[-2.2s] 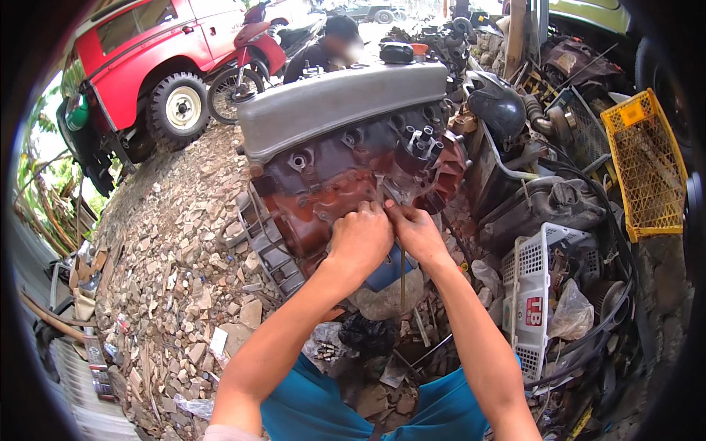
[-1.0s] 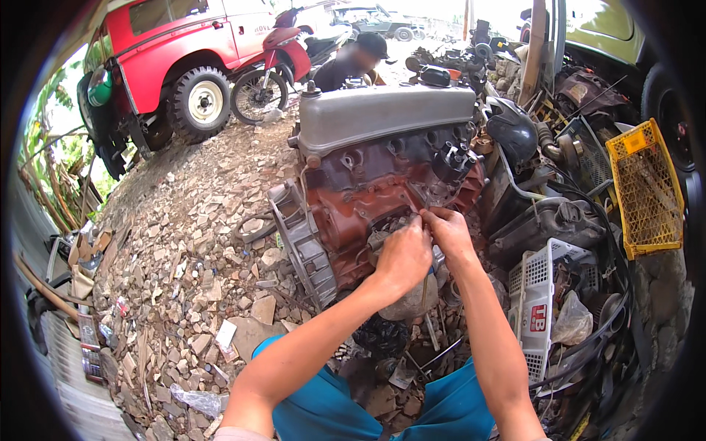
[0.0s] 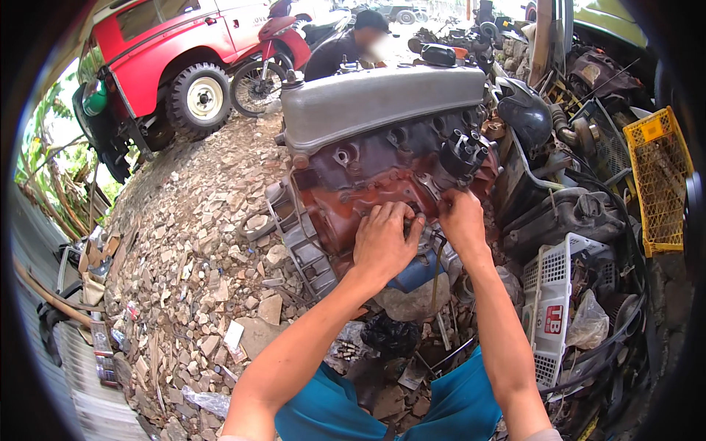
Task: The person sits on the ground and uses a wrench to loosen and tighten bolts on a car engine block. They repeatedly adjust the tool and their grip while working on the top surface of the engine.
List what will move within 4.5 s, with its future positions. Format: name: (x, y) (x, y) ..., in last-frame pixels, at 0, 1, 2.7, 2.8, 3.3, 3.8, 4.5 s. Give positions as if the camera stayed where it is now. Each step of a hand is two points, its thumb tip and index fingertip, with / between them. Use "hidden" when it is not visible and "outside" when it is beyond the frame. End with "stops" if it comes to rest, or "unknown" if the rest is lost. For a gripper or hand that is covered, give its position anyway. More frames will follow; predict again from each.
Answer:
left hand: (421, 220)/(406, 216) (424, 226)/(413, 212) (437, 239)/(439, 212) (437, 240)/(435, 212) (432, 239)/(434, 215) (441, 236)/(436, 191) (429, 227)/(432, 199)
right hand: (443, 202)/(445, 196) (434, 216)/(436, 191) (439, 223)/(439, 220) (439, 224)/(439, 218) (444, 225)/(439, 220) (444, 222)/(435, 218) (431, 216)/(429, 206)

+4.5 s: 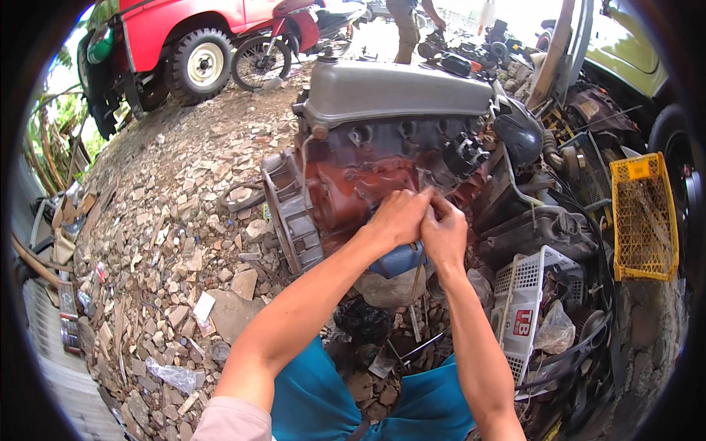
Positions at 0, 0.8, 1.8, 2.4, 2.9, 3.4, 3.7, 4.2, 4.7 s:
silver open-ended wrench: hidden (444, 217) (476, 199) (455, 179) (454, 181) (455, 182) (475, 201) (447, 201) (445, 199)
left hand: (422, 217)/(429, 192) (449, 256)/(449, 224) (481, 148)/(457, 134) (466, 141)/(457, 136) (467, 142)/(459, 134) (467, 143)/(457, 135) (472, 146)/(460, 137) (477, 179)/(463, 134) (468, 179)/(462, 139)
right hand: (428, 206)/(426, 198) (443, 237)/(434, 233) (478, 219)/(481, 215) (459, 183)/(460, 179) (453, 182)/(452, 179) (451, 182)/(463, 188) (475, 204)/(485, 206) (446, 204)/(455, 204) (441, 201)/(454, 202)

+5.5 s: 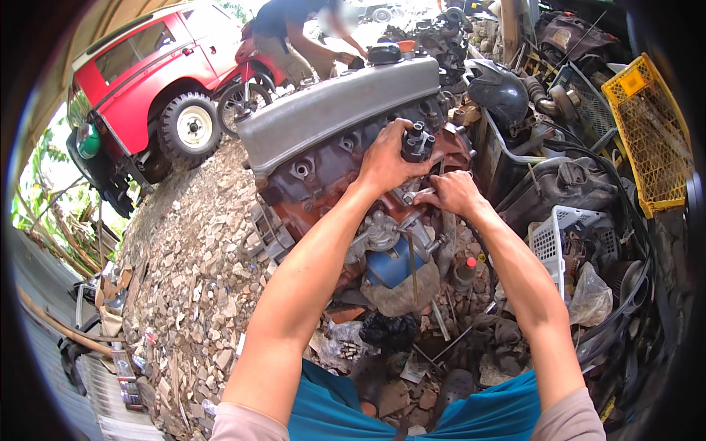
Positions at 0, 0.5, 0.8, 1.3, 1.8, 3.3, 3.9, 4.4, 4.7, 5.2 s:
silver open-ended wrench: (424, 195) (437, 179) (472, 203) (483, 264) (486, 265) (467, 279) (478, 277) (493, 292) (481, 287) (479, 328)
left hand: (431, 165)/(411, 128) (433, 163)/(411, 127) (436, 162)/(411, 128) (427, 158)/(421, 128) (426, 154)/(411, 118) (424, 152)/(410, 133) (479, 235)/(483, 222) (459, 304)/(452, 293) (442, 325)/(437, 320) (442, 362)/(442, 351)
right hand: (414, 202)/(440, 193) (433, 182)/(450, 176) (470, 208)/(484, 215) (483, 271)/(497, 277) (489, 275)/(499, 279) (469, 288)/(483, 288) (481, 287)/(494, 279) (510, 298)/(512, 292) (498, 293)/(498, 291) (475, 342)/(487, 337)

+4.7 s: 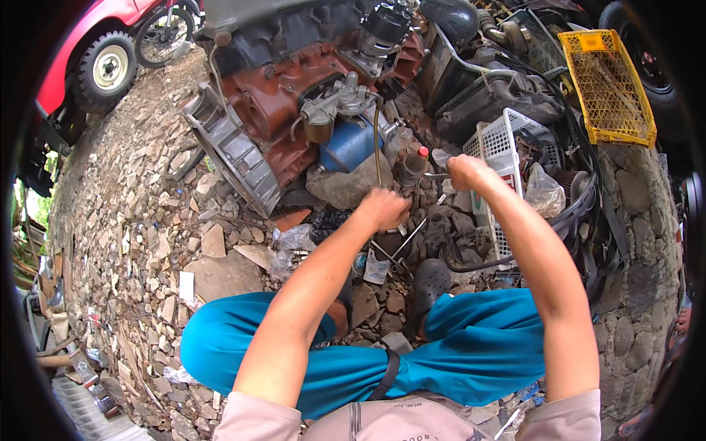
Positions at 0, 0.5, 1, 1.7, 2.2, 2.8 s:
silver open-ended wrench: (440, 174) (434, 223) (434, 221) (522, 171) (462, 199) (411, 246)
T-handle socket wrench: (409, 239) (413, 234) (415, 233) (400, 219) (395, 213) (393, 217)
dirty grey rag: (452, 228) (452, 228) (452, 226) (487, 175) (454, 178) (454, 178)
left hand: (404, 214)/(398, 210) (402, 260)/(399, 250) (413, 244)/(402, 243) (400, 234)/(389, 240) (392, 229)/(386, 231) (388, 235)/(382, 241)
right hand: (458, 180)/(457, 179) (432, 238)/(442, 233) (437, 228)/(443, 222) (510, 168)/(512, 171) (452, 204)/(456, 210) (405, 248)/(411, 253)

